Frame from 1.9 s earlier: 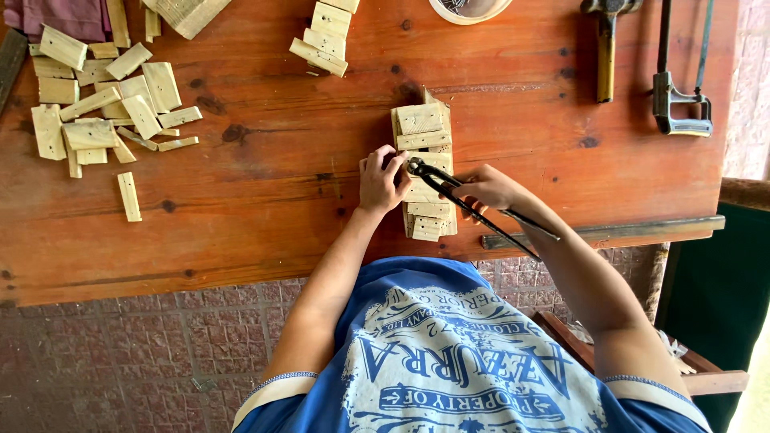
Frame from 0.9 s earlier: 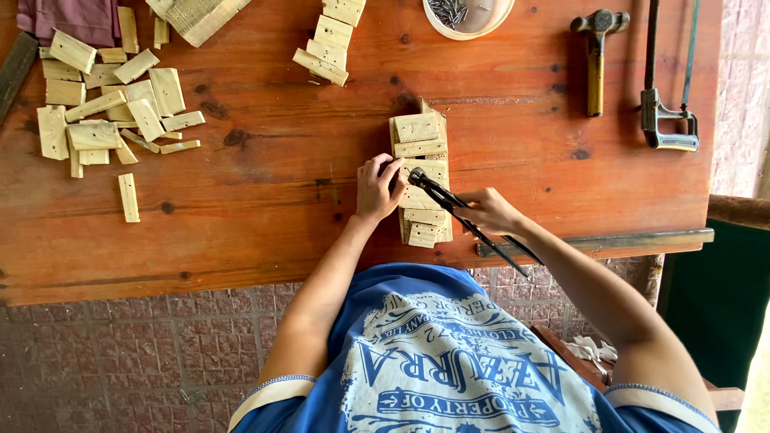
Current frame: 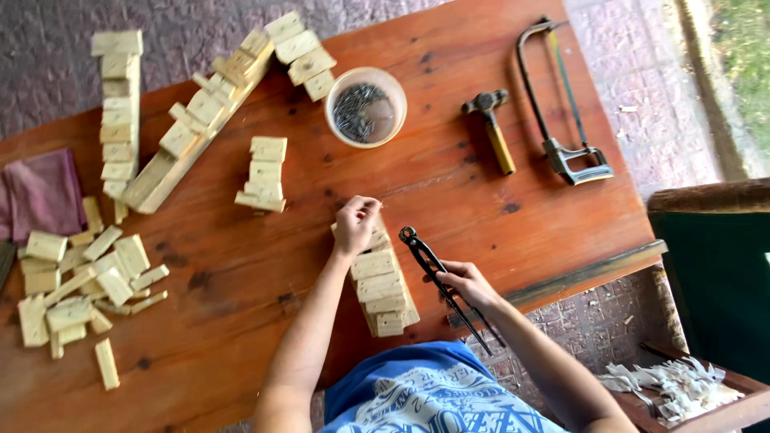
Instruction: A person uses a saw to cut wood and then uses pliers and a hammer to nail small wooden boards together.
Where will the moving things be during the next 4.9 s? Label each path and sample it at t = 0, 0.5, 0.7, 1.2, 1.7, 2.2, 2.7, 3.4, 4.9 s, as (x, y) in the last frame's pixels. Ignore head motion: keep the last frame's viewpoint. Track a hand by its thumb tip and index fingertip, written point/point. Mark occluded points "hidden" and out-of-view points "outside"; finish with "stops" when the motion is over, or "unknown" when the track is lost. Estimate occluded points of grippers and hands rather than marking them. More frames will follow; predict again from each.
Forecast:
black metal pincers: (444, 283) (464, 279) (464, 275) (459, 282) (430, 304) (435, 295) (431, 279) (431, 251) (436, 300)
small metal nail: (377, 204) (360, 132) (363, 136) hidden hidden hidden hidden hidden hidden
left hand: (378, 203)/(379, 205) (363, 131)/(362, 131) (366, 134)/(364, 135) (355, 167)/(353, 158) (354, 239)/(339, 220) (367, 263)/(356, 245) (373, 260)/(368, 246) (373, 258)/(368, 243) (377, 250)/(380, 246)
right hand: (438, 273)/(429, 261) (455, 267)/(444, 269) (456, 262)/(445, 263) (450, 267)/(438, 261) (423, 308)/(408, 288) (427, 296)/(414, 272) (419, 275)/(410, 269) (405, 253)/(404, 247) (430, 299)/(412, 276)

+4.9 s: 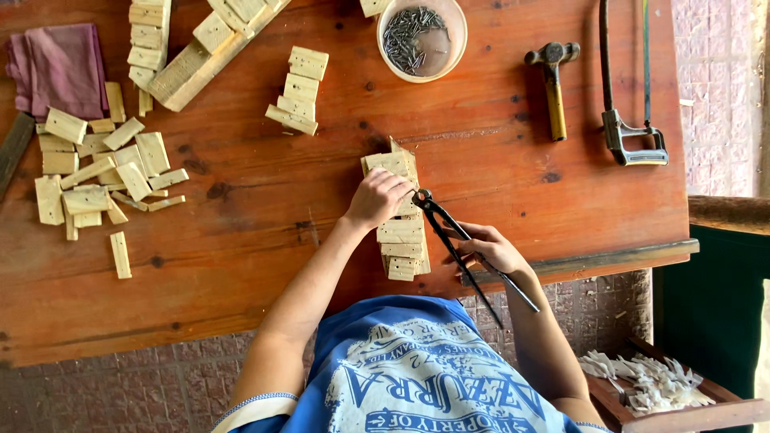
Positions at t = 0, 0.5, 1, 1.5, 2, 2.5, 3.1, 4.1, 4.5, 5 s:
black metal pincers: (464, 249) (464, 228) (464, 224) (445, 225) (433, 223) (422, 204) (444, 197) (440, 229) (451, 229) (454, 227)
small metal nail: (414, 191) (412, 90) (416, 65) hidden hidden hidden hidden hidden hidden hidden
small metal nail: hidden hidden hidden hidden hidden hidden hidden hidden (387, 177) (407, 77)
left hand: (409, 190)/(413, 187) (412, 95)/(414, 93) (417, 74)/(417, 70) (360, 163)/(357, 154) (369, 190)/(366, 177) (371, 190)/(371, 179) (370, 186)/(372, 176) (364, 182)/(364, 166) (395, 169)/(397, 171) (412, 80)/(411, 83)
right hand: (459, 247)/(443, 221) (456, 221)/(451, 205) (455, 217)/(450, 198) (436, 223)/(425, 202) (417, 220)/(410, 212) (402, 200)/(404, 204) (426, 193)/(417, 188) (433, 220)/(416, 210) (448, 226)/(431, 206) (448, 217)/(444, 196)

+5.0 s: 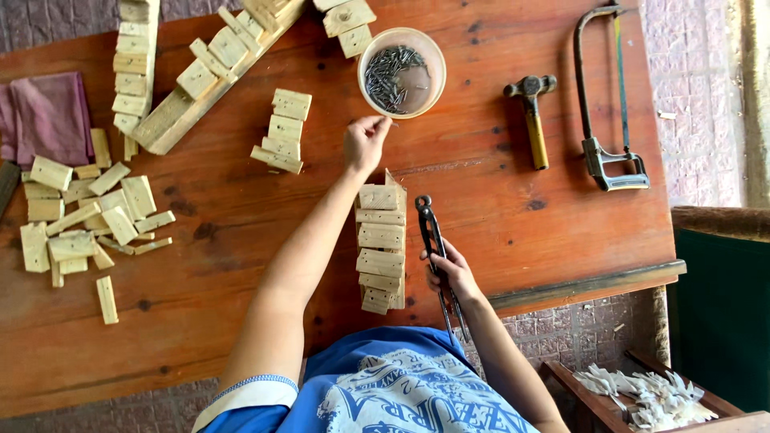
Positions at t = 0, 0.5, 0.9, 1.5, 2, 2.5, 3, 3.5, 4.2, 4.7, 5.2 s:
black metal pincers: (439, 265) (444, 264) (437, 272) (435, 296) (442, 248) (434, 229) (448, 224) (461, 227) (459, 262) (449, 274) (448, 274)
wooden assembly of nailed slats: (381, 245) (381, 245) (381, 245) (381, 245) (394, 257) (395, 254) (394, 257) (391, 258) stops
left hand: (391, 122)/(391, 124) (387, 110)/(386, 109) (364, 173)/(366, 187) (362, 219)/(360, 205) (369, 221)/(362, 204) (370, 218)/(365, 200) (368, 220)/(364, 204) (368, 220)/(365, 202) (386, 216)/(384, 206) (381, 215)/(380, 217) (383, 215)/(382, 217)
right hand: (432, 255)/(428, 233) (437, 257)/(436, 232) (427, 269)/(425, 241) (426, 297)/(420, 263) (430, 249)/(416, 229) (408, 224)/(413, 216) (426, 227)/(416, 219) (441, 229)/(427, 218) (449, 260)/(433, 238) (438, 275)/(422, 245) (437, 272)/(420, 244)

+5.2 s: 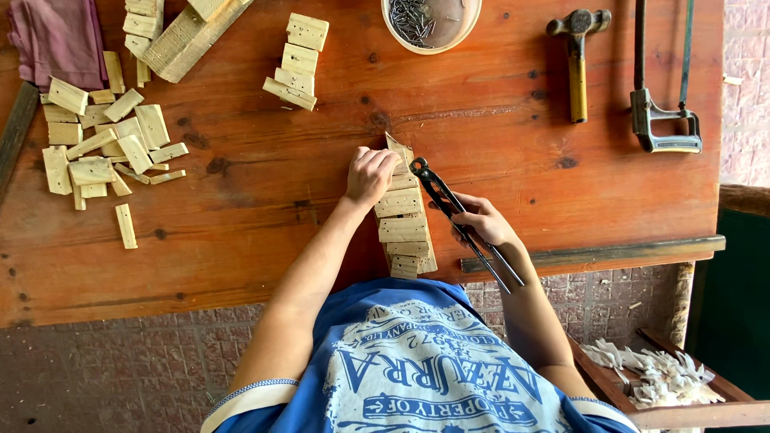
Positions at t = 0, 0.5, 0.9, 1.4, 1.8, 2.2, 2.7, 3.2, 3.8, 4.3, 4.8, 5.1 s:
black metal pincers: (463, 220) (466, 219) (474, 229) (466, 221) (443, 208) (443, 191) (427, 174) (438, 167) (453, 171) (486, 214) (490, 230) (505, 222)
small metal nail: hidden (399, 126) (420, 34) hidden hidden hidden hidden hidden hidden hidden hidden hidden
small metal nail: hidden hidden hidden hidden hidden hidden hidden hidden hidden hidden (417, 170) (422, 118)
left hand: (399, 158)/(399, 159) (403, 126)/(395, 131) (421, 39)/(420, 34) (400, 54)/(399, 44) (366, 166)/(360, 146) (380, 168)/(368, 143) (381, 164)/(370, 139) (380, 165)/(370, 140) (378, 165)/(369, 141) (376, 167)/(361, 135) (416, 169)/(417, 167) (424, 123)/(427, 122)
right hand: (451, 217)/(436, 186) (454, 215)/(441, 187) (459, 222)/(449, 195) (452, 215)/(442, 188) (430, 209)/(417, 179) (427, 189)/(417, 184) (403, 168)/(404, 171) (415, 168)/(408, 161) (437, 168)/(419, 161) (476, 212)/(453, 185) (484, 233)/(460, 202) (496, 220)/(479, 187)

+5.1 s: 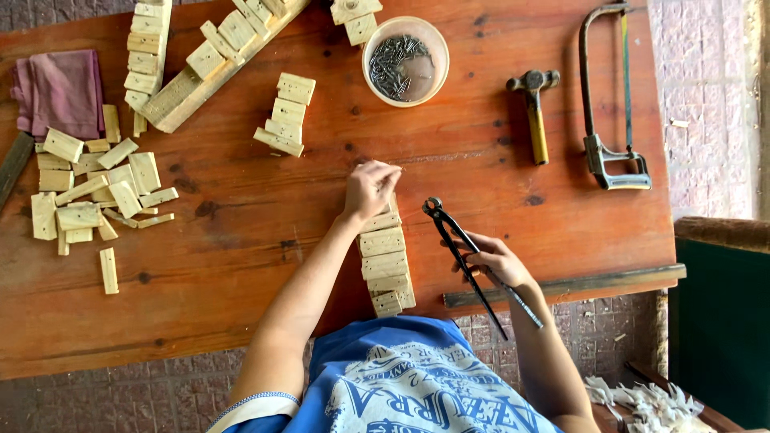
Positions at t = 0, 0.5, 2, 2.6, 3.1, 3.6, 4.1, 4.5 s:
black metal pincers: (478, 262) (472, 257) (434, 261) (472, 201) (474, 126) (469, 96) stops
small metal nail: (398, 170) (415, 61) hidden hidden hidden hidden hidden hidden
left hand: (400, 174)/(403, 173) (412, 63)/(413, 58) (416, 219)/(437, 226) (455, 163)/(485, 173) (481, 134)/(486, 145) (472, 174)/(475, 170) (443, 199)/(448, 198) (390, 248)/(396, 246)
right hand: (469, 260)/(453, 230) (466, 249)/(456, 221) (437, 323)/(437, 321) (484, 251)/(479, 248) (487, 175)/(484, 172) (485, 147)/(476, 162) (485, 175)/(483, 192) (460, 240)/(460, 250)

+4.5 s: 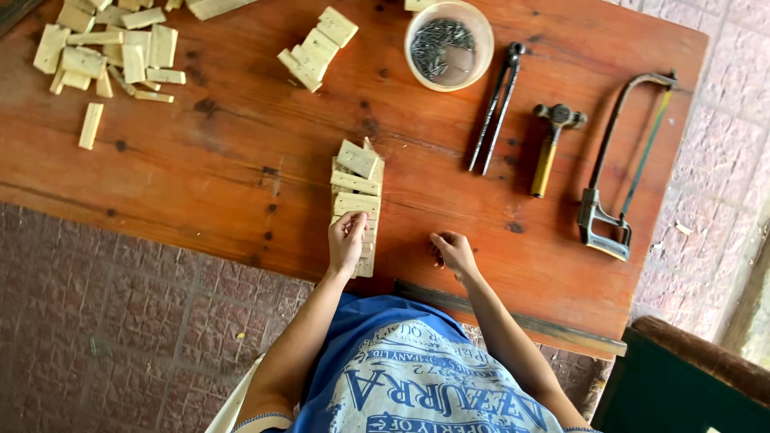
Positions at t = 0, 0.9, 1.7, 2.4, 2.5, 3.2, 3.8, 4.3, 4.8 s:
wide small wooden board: (357, 159) (356, 159) (225, 228) (164, 200) stops
narrow wooden slat: (355, 183) (355, 183) (355, 183) (355, 183) (355, 183) (355, 183) (356, 183) (283, 211) (179, 214)
left hand: (364, 213)/(370, 214) (335, 154)/(330, 143) (198, 237)/(202, 239) (121, 212)/(118, 226) (114, 208)/(110, 228) (282, 200)/(278, 196) (338, 181)/(335, 175) (255, 219)/(251, 210) (152, 237)/(141, 229)
right hand: (433, 236)/(429, 245) (362, 164)/(372, 156) (214, 225)/(225, 212) (155, 193)/(157, 183) (151, 194)/(151, 182) (319, 208)/(324, 202) (362, 188)/(368, 181) (284, 204)/(292, 191) (163, 204)/(173, 192)

